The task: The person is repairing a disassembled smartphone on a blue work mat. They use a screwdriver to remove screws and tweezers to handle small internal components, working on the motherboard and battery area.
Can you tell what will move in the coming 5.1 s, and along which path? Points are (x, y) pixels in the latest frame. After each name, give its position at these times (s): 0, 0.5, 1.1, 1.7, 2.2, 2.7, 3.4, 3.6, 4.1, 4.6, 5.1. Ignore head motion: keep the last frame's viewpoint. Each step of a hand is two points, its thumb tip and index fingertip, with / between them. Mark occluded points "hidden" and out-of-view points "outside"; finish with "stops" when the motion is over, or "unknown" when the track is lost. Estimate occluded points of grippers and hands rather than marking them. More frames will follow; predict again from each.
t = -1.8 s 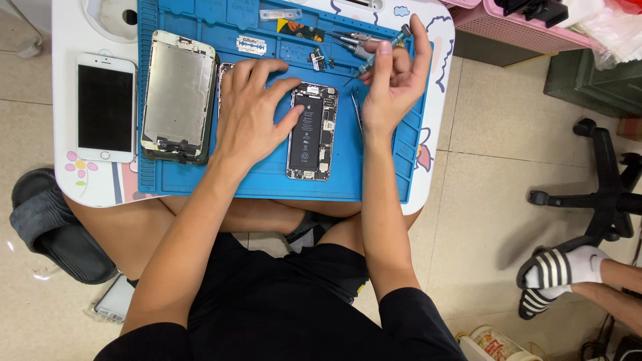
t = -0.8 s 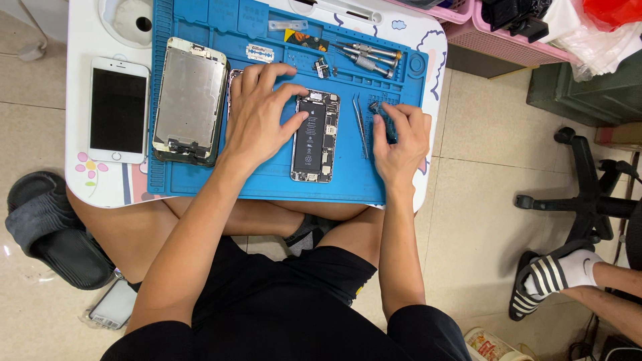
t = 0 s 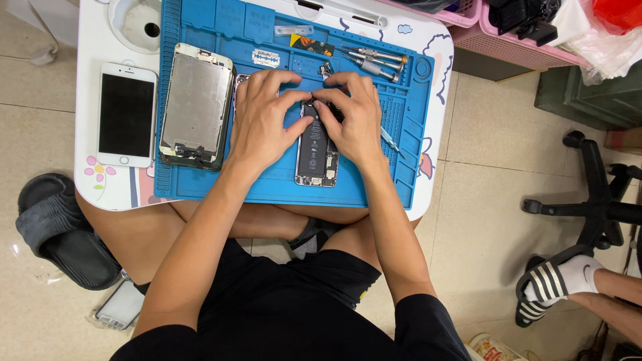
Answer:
small black phone component: hidden hidden hidden hidden hidden hidden (308, 99) (312, 104) (316, 119) stops
left hand: (309, 120)/(307, 100) (308, 117)/(303, 88) (310, 114)/(302, 87) (302, 90)/(309, 80) (295, 95)/(305, 87) (302, 98)/(300, 95) (307, 100)/(302, 102) (312, 106)/(305, 108) (320, 127)/(313, 117) (308, 120)/(310, 104) (315, 120)/(308, 119)
right hand: (320, 99)/(316, 95) (330, 90)/(326, 86) (347, 118)/(350, 112) (366, 128)/(371, 130) stops

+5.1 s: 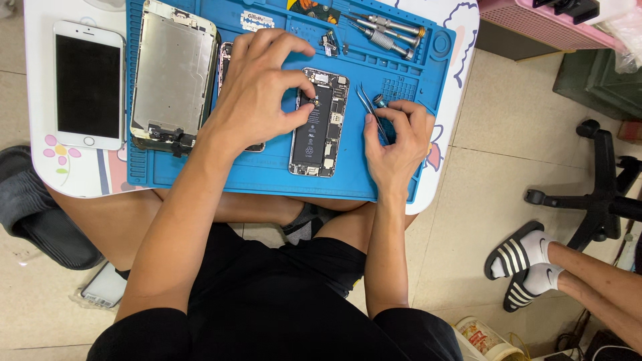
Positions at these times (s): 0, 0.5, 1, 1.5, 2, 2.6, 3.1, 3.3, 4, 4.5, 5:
curved metal tweezers: (373, 114) (373, 115) (373, 116) (372, 114) (372, 115) (372, 114) (377, 114) (388, 119) (375, 66) (372, 133) (363, 86)
small black phone component: (316, 101) (298, 52) (291, 41) (303, 38) (326, 37) stops
left hand: (314, 102)/(307, 101) (287, 54)/(292, 60) (284, 48)/(283, 51) (293, 41)/(295, 48) (323, 40)/(321, 37) (309, 78)/(302, 68) (309, 94)/(305, 80) (308, 94)/(304, 65) stops
right hand: (372, 113)/(377, 114) (371, 113)/(376, 114) (371, 113)/(376, 114) (371, 113)/(375, 113) (371, 113)/(375, 113) (371, 112)/(376, 113) (376, 113)/(378, 114) (383, 118)/(387, 116) (369, 89)/(364, 81) (377, 131)/(366, 127) (345, 85)/(346, 69)

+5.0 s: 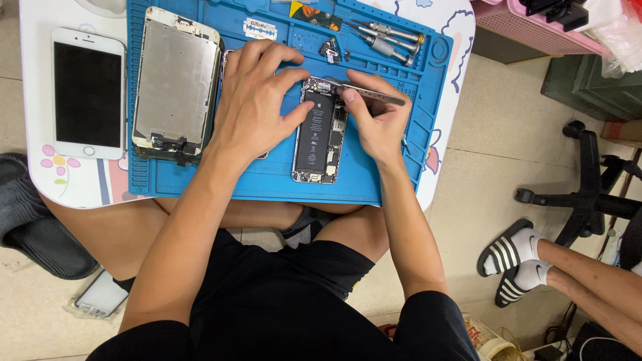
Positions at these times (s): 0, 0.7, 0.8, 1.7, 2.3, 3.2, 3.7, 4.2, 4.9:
curved metal tweezers: (365, 92) (349, 101) (350, 100) (353, 95) (355, 98) (352, 98) (353, 100) (355, 96) (403, 115)
left hand: (312, 104)/(306, 75) (311, 103)/(305, 76) (313, 103)/(306, 75) (312, 103)/(305, 76) (312, 104)/(304, 75) (312, 103)/(304, 77) (313, 104)/(304, 76) (313, 104)/(304, 76) (313, 100)/(307, 92)
right hand: (347, 91)/(348, 75) (332, 98)/(332, 91) (332, 97)/(333, 93) (337, 91)/(337, 86) (338, 94)/(338, 91) (335, 94)/(334, 91) (336, 95)/(336, 93) (338, 92)/(337, 89) (391, 122)/(401, 98)

